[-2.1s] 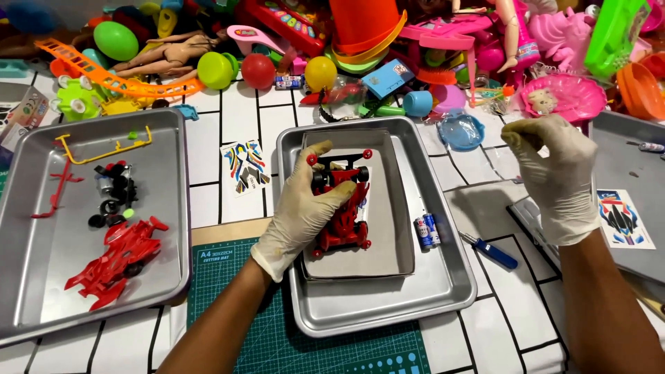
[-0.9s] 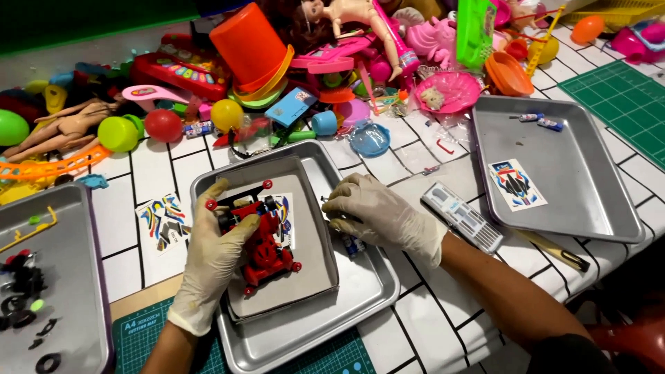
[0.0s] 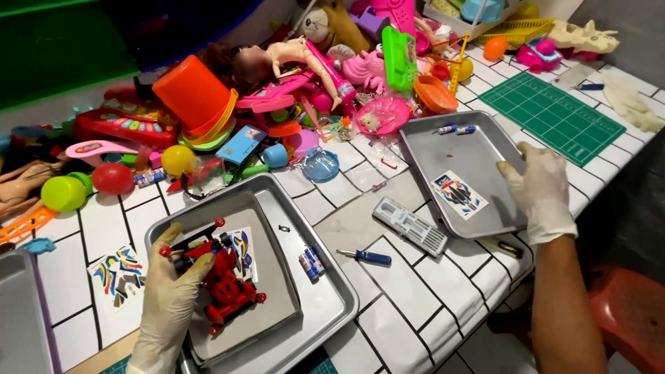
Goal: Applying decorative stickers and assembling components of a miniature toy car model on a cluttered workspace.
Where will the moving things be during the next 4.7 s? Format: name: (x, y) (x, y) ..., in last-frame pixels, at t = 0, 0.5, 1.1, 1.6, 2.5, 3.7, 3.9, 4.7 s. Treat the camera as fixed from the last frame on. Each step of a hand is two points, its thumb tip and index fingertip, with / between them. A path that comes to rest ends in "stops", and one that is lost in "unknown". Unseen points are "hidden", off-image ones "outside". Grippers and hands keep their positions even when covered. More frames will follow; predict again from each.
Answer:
gray metal tray: (468, 175) (486, 157) (482, 159) (378, 189) stops
black, red and blue sticker sheet: (459, 194) (459, 194) (459, 194) (464, 188) hidden (446, 154) (434, 159) hidden
right hand: (495, 168)/(516, 150) (554, 157)/(560, 142) (550, 156)/(555, 143) (461, 202)/(469, 176) (445, 164)/(439, 140) (459, 150)/(460, 143) (444, 166)/(456, 153) (444, 157)/(443, 141)

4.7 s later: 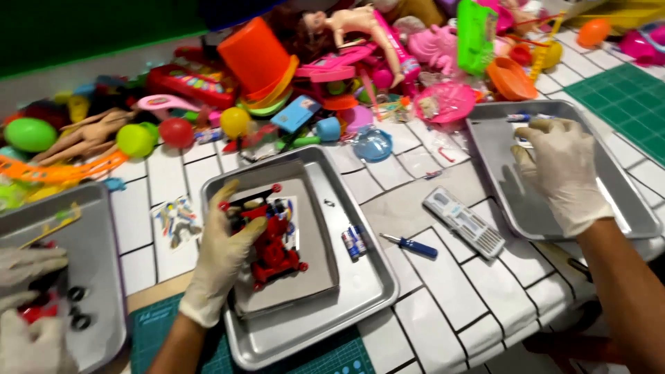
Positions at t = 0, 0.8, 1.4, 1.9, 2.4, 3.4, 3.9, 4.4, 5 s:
red toy car with black chassis and wheels: (266, 239) (281, 213) (273, 221) (281, 217) (277, 221) (285, 232) (284, 233) (281, 232) (264, 217)
left hand: (263, 219)/(238, 183) (279, 233)/(251, 185) (280, 227)/(262, 201) (281, 230)/(262, 200) (276, 229)/(261, 205) (289, 239)/(273, 209) (287, 239)/(273, 212) (284, 237)/(273, 211) (250, 213)/(235, 190)
right hand: (514, 151)/(516, 133) (290, 218)/(278, 178) (282, 210)/(279, 199) (277, 218)/(281, 206) (284, 205)/(280, 190) (294, 224)/(275, 206) (294, 223)/(276, 205) (295, 218)/(278, 203) (302, 207)/(277, 155)

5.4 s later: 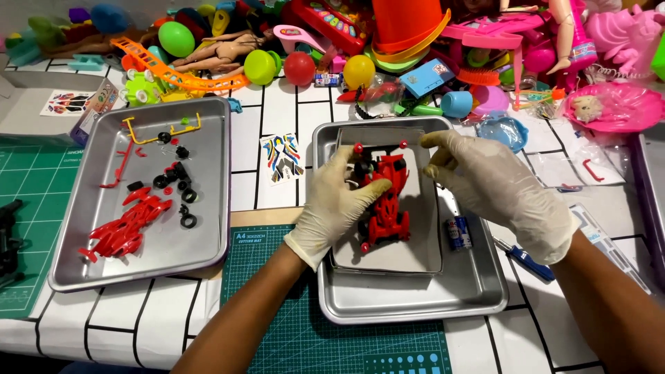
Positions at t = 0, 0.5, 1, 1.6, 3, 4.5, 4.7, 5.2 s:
red toy car with black chassis and wheels: (383, 197) (389, 188) (391, 208) (380, 214) (380, 214) (380, 214) (380, 214) (381, 230)
left hand: (392, 181)/(368, 152) (367, 164)/(344, 131) (380, 198)/(366, 152) (336, 183)/(325, 173) (347, 177)/(332, 171) (351, 179)/(348, 165) (355, 176)/(353, 166) (359, 177)/(349, 153)
right hand: (431, 174)/(421, 145) (427, 180)/(426, 169) (428, 172)/(428, 150) (424, 172)/(421, 140) (429, 158)/(423, 148) (431, 163)/(429, 121) (428, 158)/(423, 127) (433, 148)/(426, 138)

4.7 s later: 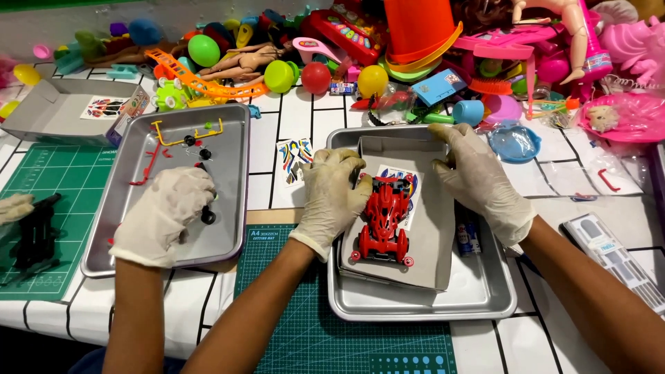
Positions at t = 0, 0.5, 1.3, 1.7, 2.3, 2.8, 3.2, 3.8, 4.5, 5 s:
red toy car with black chassis and wheels: (384, 218) (384, 222) (391, 231) (378, 226) (313, 179) (344, 236) (303, 301) hidden hidden hidden
gray cardboard box base: (398, 213) (403, 215) (408, 207) (412, 197) (355, 140) (396, 192) (384, 241) (368, 235) (394, 205) (391, 209)
box lid printed with blue race car: hidden (447, 264) (438, 248) (448, 233) (432, 207) (504, 36) (412, 175) (398, 186) (427, 173) (421, 174)
left hand: (365, 179)/(364, 170) (369, 180)/(360, 157) (383, 172)/(374, 136) (387, 186)/(394, 152) (320, 141)/(328, 125) (362, 161)/(376, 142) (339, 156)/(379, 143) (361, 149)/(372, 147) (368, 175)/(374, 129) (363, 172)/(361, 136)
right hand: (438, 164)/(433, 134) (443, 155)/(436, 145) (467, 126)/(465, 120) (480, 112)/(471, 112) (486, 127)/(485, 126) (599, 55)/(626, 5) (430, 221)/(456, 179) (403, 268)/(421, 225) (452, 230)/(473, 185) (435, 229)/(460, 194)

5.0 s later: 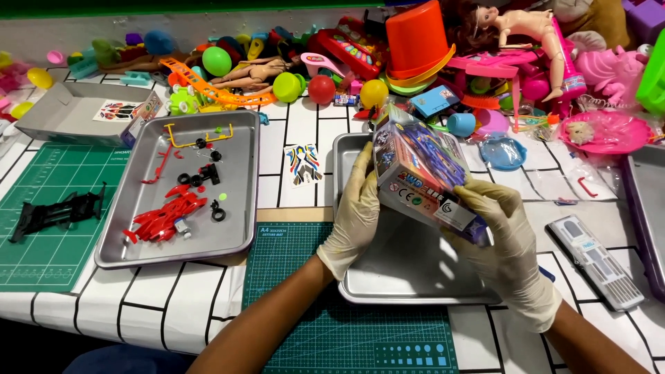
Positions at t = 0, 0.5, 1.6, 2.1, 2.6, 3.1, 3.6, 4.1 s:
box lid printed with blue race car: (426, 175) (414, 179) (429, 204) (427, 217) (429, 211) (428, 214) (424, 214) (423, 216)
left hand: (373, 173)/(370, 141) (376, 166)/(360, 147) (391, 194)/(384, 173) (388, 199)/(391, 196) (408, 211)/(391, 190) (408, 204)/(394, 185) (404, 202)/(391, 186) (406, 206)/(377, 180)
right hand: (438, 226)/(462, 192) (424, 257)/(427, 209) (470, 204)/(463, 170) (464, 213)/(451, 180) (469, 210)/(457, 174) (464, 211)/(454, 177) (459, 209)/(451, 175) (455, 211)/(449, 177)

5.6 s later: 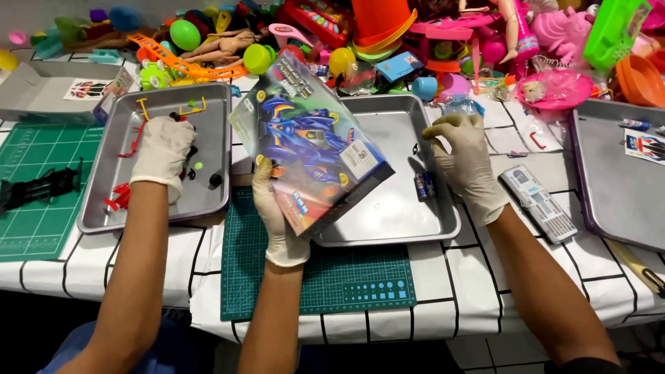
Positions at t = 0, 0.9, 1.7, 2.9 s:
box lid printed with blue race car: (309, 142) (301, 154) (300, 108) (397, 164)
left hand: (269, 157)/(286, 148) (264, 168)/(272, 154) (275, 151)/(282, 128) (373, 191)/(364, 162)
right hand: (432, 141)/(424, 138) (461, 127)/(454, 119) (428, 203)/(415, 182) (522, 202)/(466, 145)

